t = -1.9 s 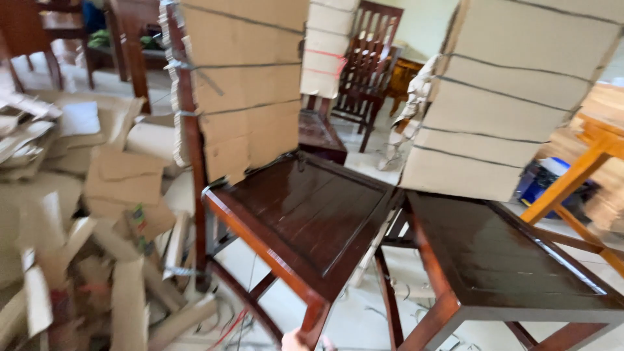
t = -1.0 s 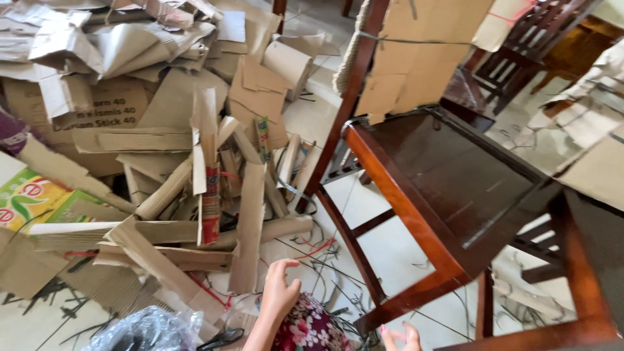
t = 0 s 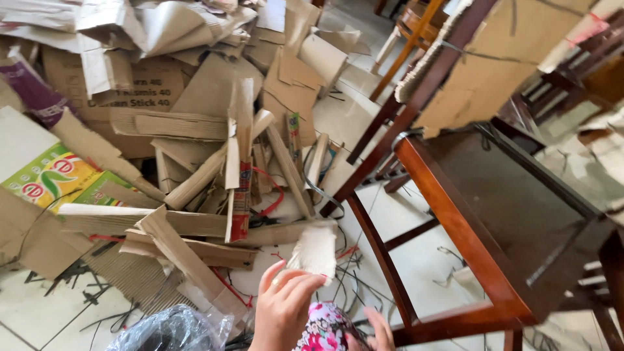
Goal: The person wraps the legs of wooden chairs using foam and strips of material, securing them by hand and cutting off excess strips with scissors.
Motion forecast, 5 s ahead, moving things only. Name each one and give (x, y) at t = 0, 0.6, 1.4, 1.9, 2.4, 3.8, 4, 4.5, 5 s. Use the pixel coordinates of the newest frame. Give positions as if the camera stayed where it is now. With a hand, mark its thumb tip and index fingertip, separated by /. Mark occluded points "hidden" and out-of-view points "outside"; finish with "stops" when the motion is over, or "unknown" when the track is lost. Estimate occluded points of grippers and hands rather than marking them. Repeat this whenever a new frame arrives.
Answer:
pale corrugated cardboard wrapping piece: (314, 253) outside outside outside outside (420, 343) (424, 345) (447, 332) (443, 344)
short dark tying strip: hidden hidden outside outside hidden (420, 349) outside outside outside
left hand: (308, 283)/(322, 281) (411, 314)/(426, 303) outside outside outside outside outside/(392, 308) (455, 348)/(424, 298) outside
right hand: (349, 332)/(365, 311) outside outside outside outside outside outside/(446, 349) outside outside

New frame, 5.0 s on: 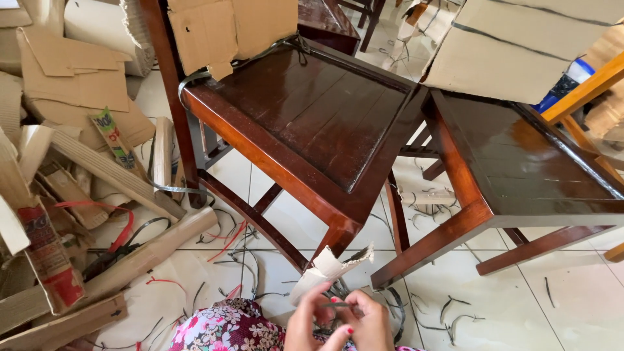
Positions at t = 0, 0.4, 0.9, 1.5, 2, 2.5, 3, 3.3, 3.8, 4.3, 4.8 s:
pale corrugated cardboard wrapping piece: (322, 274) (322, 274) (322, 274) (322, 274) (322, 274) (322, 274) (309, 273) (325, 249) (322, 251) (320, 259) (320, 259)
short dark tying strip: (336, 305) (339, 305) (425, 280) (374, 229) (369, 231) (316, 236) (305, 257) (317, 255) (315, 253) (339, 260) (335, 262)
left hand: (347, 326)/(330, 284) (325, 295)/(330, 291) (286, 259)/(291, 257) (310, 236)/(314, 211) (317, 240)/(307, 207) (286, 237)/(300, 228) (286, 272)/(291, 277) (316, 269)/(319, 272) (316, 281)/(324, 277) (327, 271)/(341, 268) (342, 275)/(349, 270)
right hand: (335, 304)/(346, 317) (354, 320)/(350, 309) (443, 296)/(444, 293) (403, 245)/(404, 235) (387, 240)/(384, 234) (384, 250)/(372, 233) (328, 256)/(348, 255) (329, 253)/(350, 257) (328, 246)/(346, 261) (362, 285)/(350, 267) (339, 297)/(317, 293)

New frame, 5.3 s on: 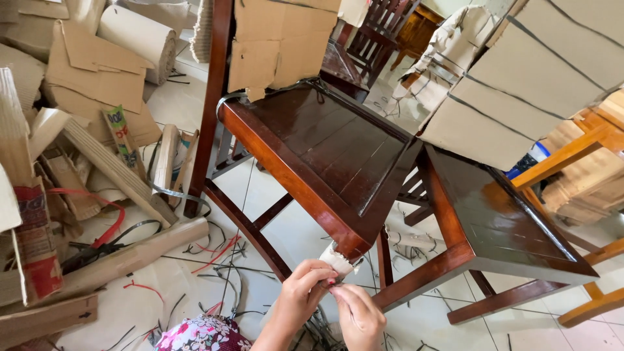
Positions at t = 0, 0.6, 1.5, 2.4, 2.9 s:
left hand: (330, 279)/(335, 275) (306, 281)/(309, 280) (330, 288)/(331, 293) (328, 292)/(327, 251) (326, 289)/(322, 258)
right hand: (336, 289)/(332, 290) (337, 292)/(330, 295) (349, 285)/(347, 284) (340, 287)/(351, 284) (346, 289)/(337, 283)

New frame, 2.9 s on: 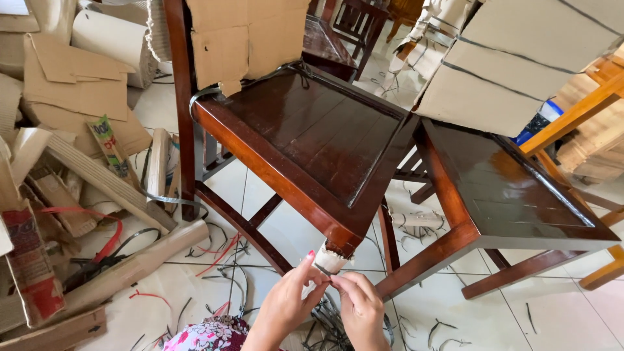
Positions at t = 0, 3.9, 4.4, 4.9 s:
left hand: (323, 284)/(314, 254) outside/(328, 336) outside/(324, 344) outside

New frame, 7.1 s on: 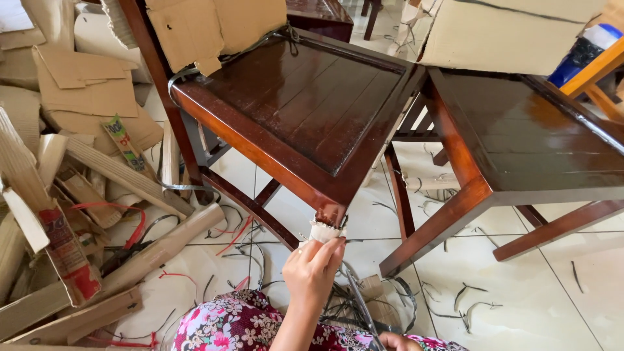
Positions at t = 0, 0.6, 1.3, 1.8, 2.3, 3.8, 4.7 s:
short dark tying strip: (331, 239) (312, 249) (315, 245) stops
black-handled scissors: (364, 312) (344, 295) (344, 299) (357, 321) (373, 305) hidden (348, 326)
long dark tying strip: hidden hidden hidden hidden (356, 317) (333, 298) (333, 318)
left hand: (340, 240)/(341, 241) (308, 259)/(313, 261) (302, 268)/(310, 268) (301, 313)/(306, 318) (341, 327)/(355, 308) (326, 300)/(312, 281) (322, 336)/(296, 347)
right hand: (367, 345)/(367, 342) (348, 315)/(342, 328) (349, 317)/(360, 328) (380, 336)/(376, 328) (394, 320)/(395, 305) (342, 307)/(338, 295) (346, 304)/(349, 308)

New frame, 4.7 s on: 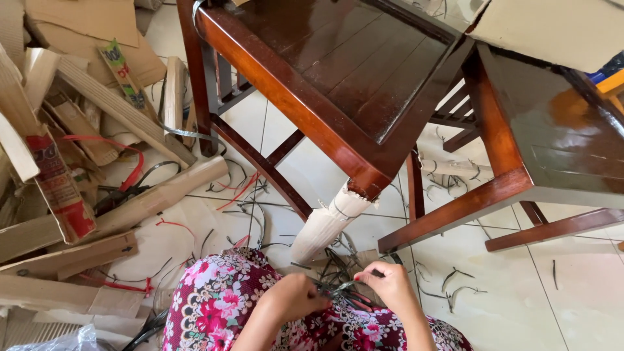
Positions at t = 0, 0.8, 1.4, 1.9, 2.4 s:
long dark tying strip: (341, 287) (307, 270) (317, 275) (367, 277) (380, 220)
left hand: (329, 303)/(304, 311) (255, 235)/(255, 252) (303, 253)/(307, 270) (343, 320)/(349, 314) (337, 285)/(339, 282)
right hand: (356, 275)/(356, 279) (368, 296)/(364, 293) (320, 285)/(311, 276) (400, 244)/(395, 238) (403, 240)/(401, 232)

